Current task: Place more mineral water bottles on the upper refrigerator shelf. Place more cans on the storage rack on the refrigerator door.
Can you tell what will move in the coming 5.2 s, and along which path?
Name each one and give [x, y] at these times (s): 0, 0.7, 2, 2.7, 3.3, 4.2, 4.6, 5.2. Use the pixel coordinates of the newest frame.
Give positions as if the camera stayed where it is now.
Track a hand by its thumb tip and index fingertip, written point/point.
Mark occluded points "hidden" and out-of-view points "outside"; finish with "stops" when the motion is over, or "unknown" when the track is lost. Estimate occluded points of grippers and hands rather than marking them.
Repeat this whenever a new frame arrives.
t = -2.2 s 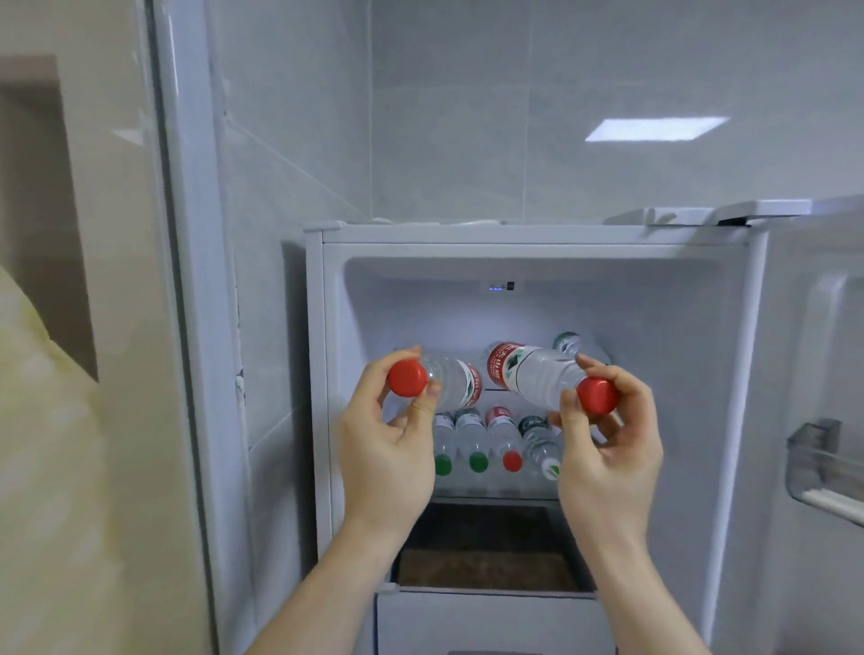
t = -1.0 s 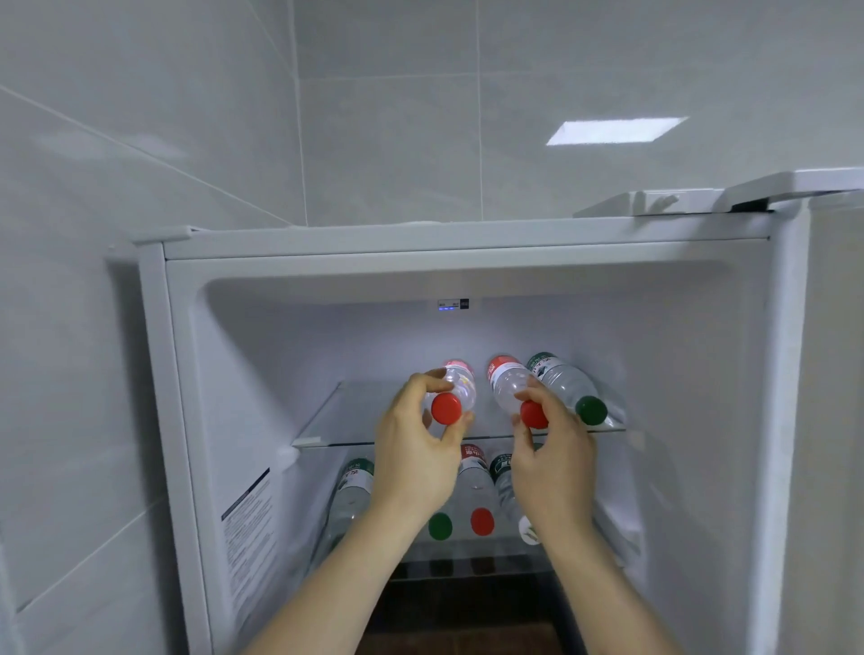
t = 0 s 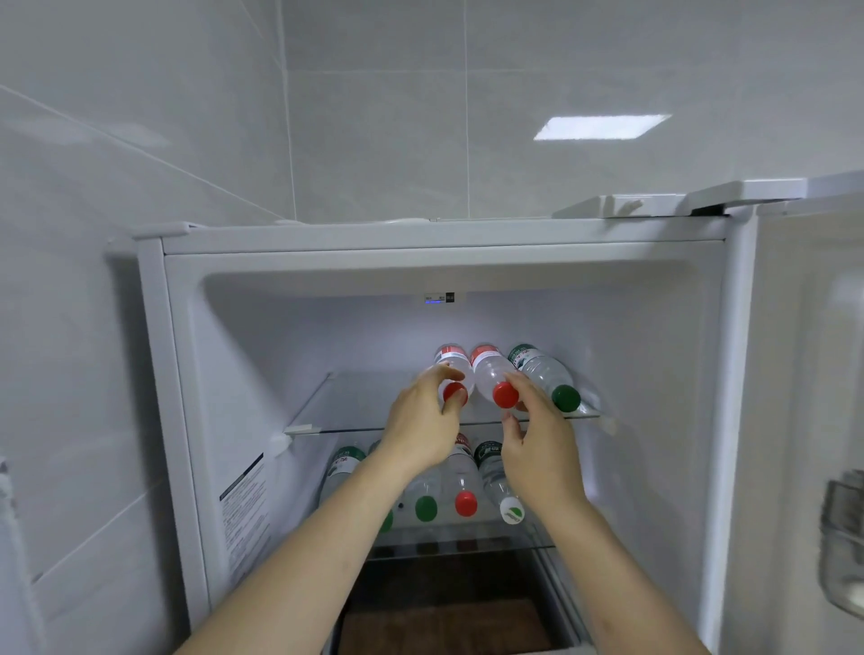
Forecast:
left hand: [462, 387]/[461, 371] [387, 587]/[403, 538] unknown
right hand: [506, 414]/[508, 372] outside/[483, 578] unknown

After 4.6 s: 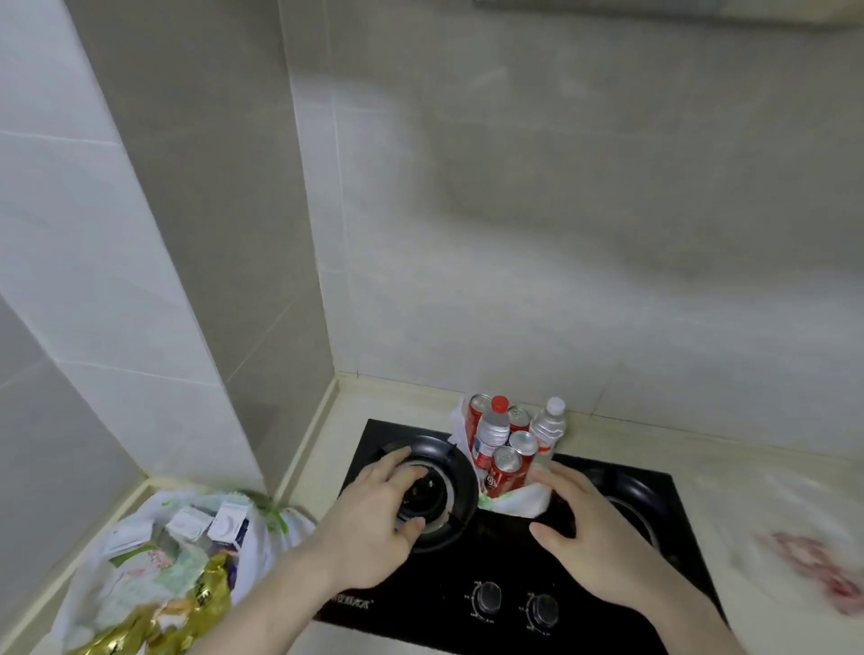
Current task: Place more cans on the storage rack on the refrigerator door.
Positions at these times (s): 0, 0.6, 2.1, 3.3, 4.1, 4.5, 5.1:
red-capped water bottle: [493, 429] [494, 427] [484, 475] outside hidden hidden hidden
white-capped water bottle: [547, 431] [548, 431] [586, 494] outside hidden hidden hidden
left hand: [423, 516]/[427, 459] [523, 428]/[508, 405] [507, 445]/[506, 428] outside unknown
right hand: [531, 524]/[525, 470] [549, 421]/[555, 413] [624, 459]/[619, 441] outside unknown

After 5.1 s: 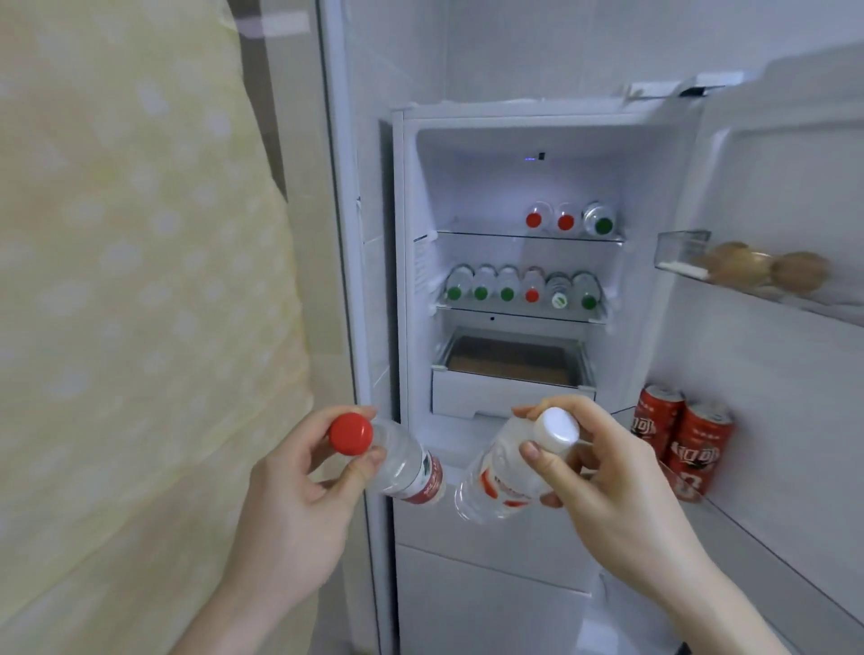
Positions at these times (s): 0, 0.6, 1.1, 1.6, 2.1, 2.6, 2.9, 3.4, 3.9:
red-capped water bottle: [393, 461] [493, 243] [487, 185] [470, 193] [470, 201] stops
white-capped water bottle: [510, 469] [558, 270] [541, 229] [509, 186] [503, 178] [493, 189] [490, 193] [493, 200] [500, 198]
left hand: [378, 452]/[375, 419] [463, 263]/[459, 244] [481, 202]/[475, 181] [479, 211]/[476, 188] [476, 225]/[470, 208] [469, 222]/[472, 202] [469, 227]/[470, 202] stops
right hand: [525, 446]/[524, 417] [558, 293]/[564, 273] [555, 255]/[562, 234] [532, 207]/[540, 188] [520, 190]/[526, 173] [502, 209]/[507, 189] [494, 221]/[497, 196] [494, 230]/[491, 205] [494, 232]/[492, 204]

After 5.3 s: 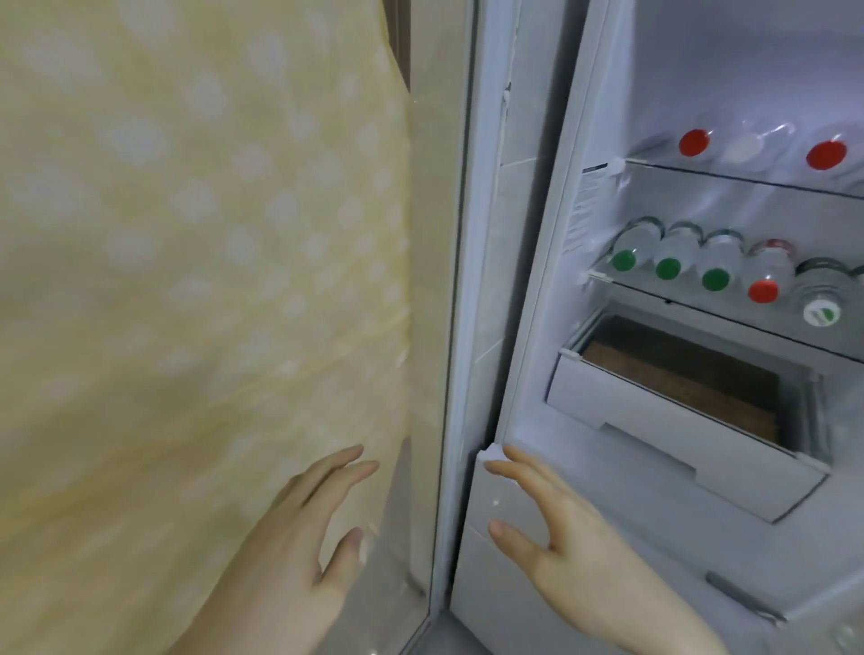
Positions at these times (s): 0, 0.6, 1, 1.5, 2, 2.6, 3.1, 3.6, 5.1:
left hand: [359, 530]/[386, 466] outside unknown
right hand: [487, 519]/[479, 461] outside outside unknown

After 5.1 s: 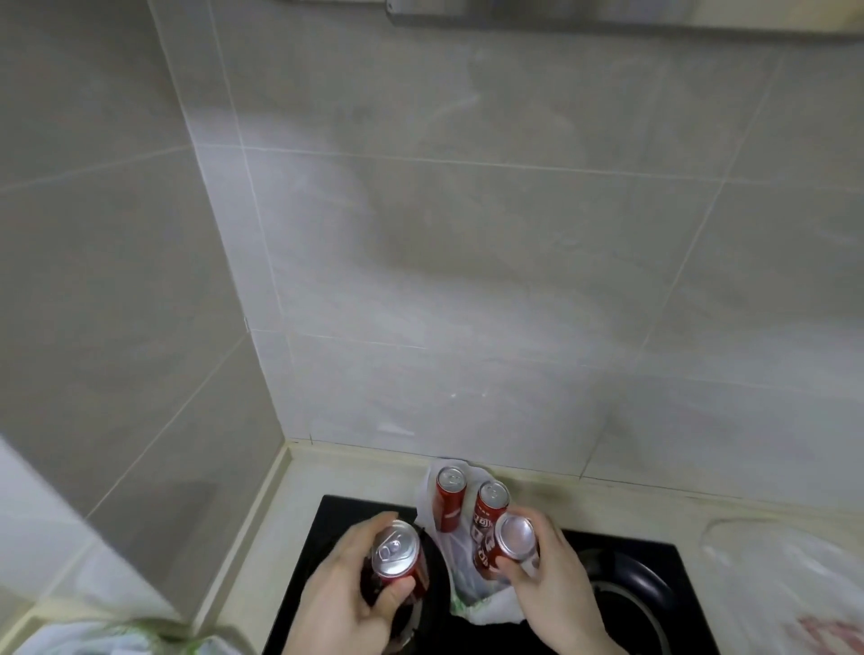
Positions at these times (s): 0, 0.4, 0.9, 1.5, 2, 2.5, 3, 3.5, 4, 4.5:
red cola can: [401, 565] [374, 583] [420, 644] outside hidden hidden hidden hidden hidden hidden
red cola can: [510, 546] [488, 594] outside hidden hidden hidden hidden hidden hidden hidden
left hand: [411, 589]/[403, 518] [383, 604]/[369, 527] outside/[422, 574] outside unknown
right hand: [501, 566]/[504, 511] [480, 609]/[496, 543] outside/[578, 651] unknown

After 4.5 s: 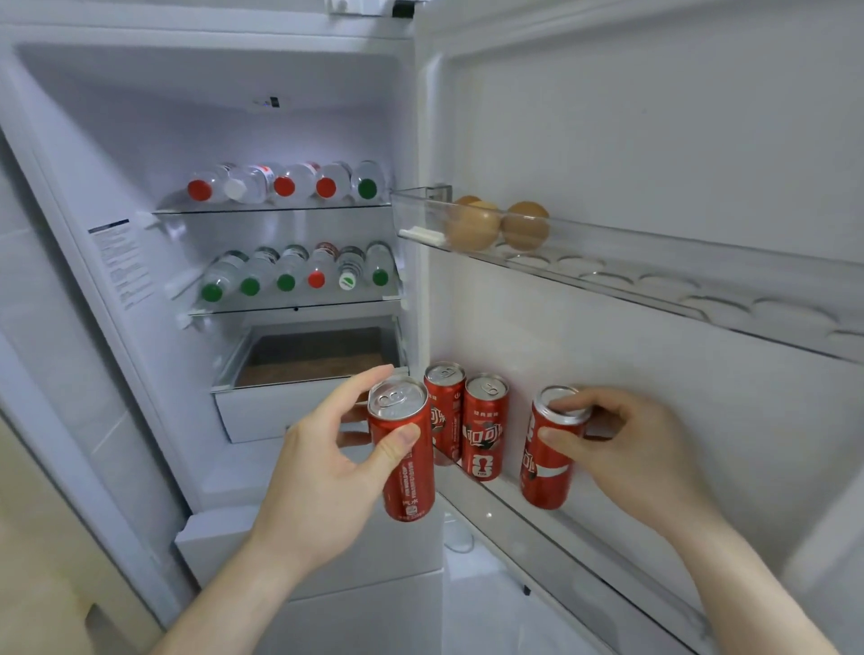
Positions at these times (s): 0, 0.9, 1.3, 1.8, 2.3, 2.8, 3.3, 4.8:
red cola can: [402, 448] [408, 452] [401, 465] [398, 458] [402, 460] [409, 467] [452, 466] [566, 477]
red cola can: [552, 447] [533, 474] [539, 501] [577, 436] [559, 423] [525, 453] stops
left hand: [412, 436]/[395, 368] [418, 440]/[402, 375] [411, 451]/[396, 384] [408, 444]/[389, 379] [412, 449]/[393, 377] [420, 459]/[400, 386] [463, 457]/[446, 381] [461, 513]/[476, 454]
right hand: [545, 440]/[552, 406] [521, 467]/[526, 409] [538, 506]/[536, 442] [607, 444]/[624, 457] [519, 463]/[535, 410] [501, 493]/[513, 446] [507, 482]/[521, 427] [543, 504]/[556, 454]

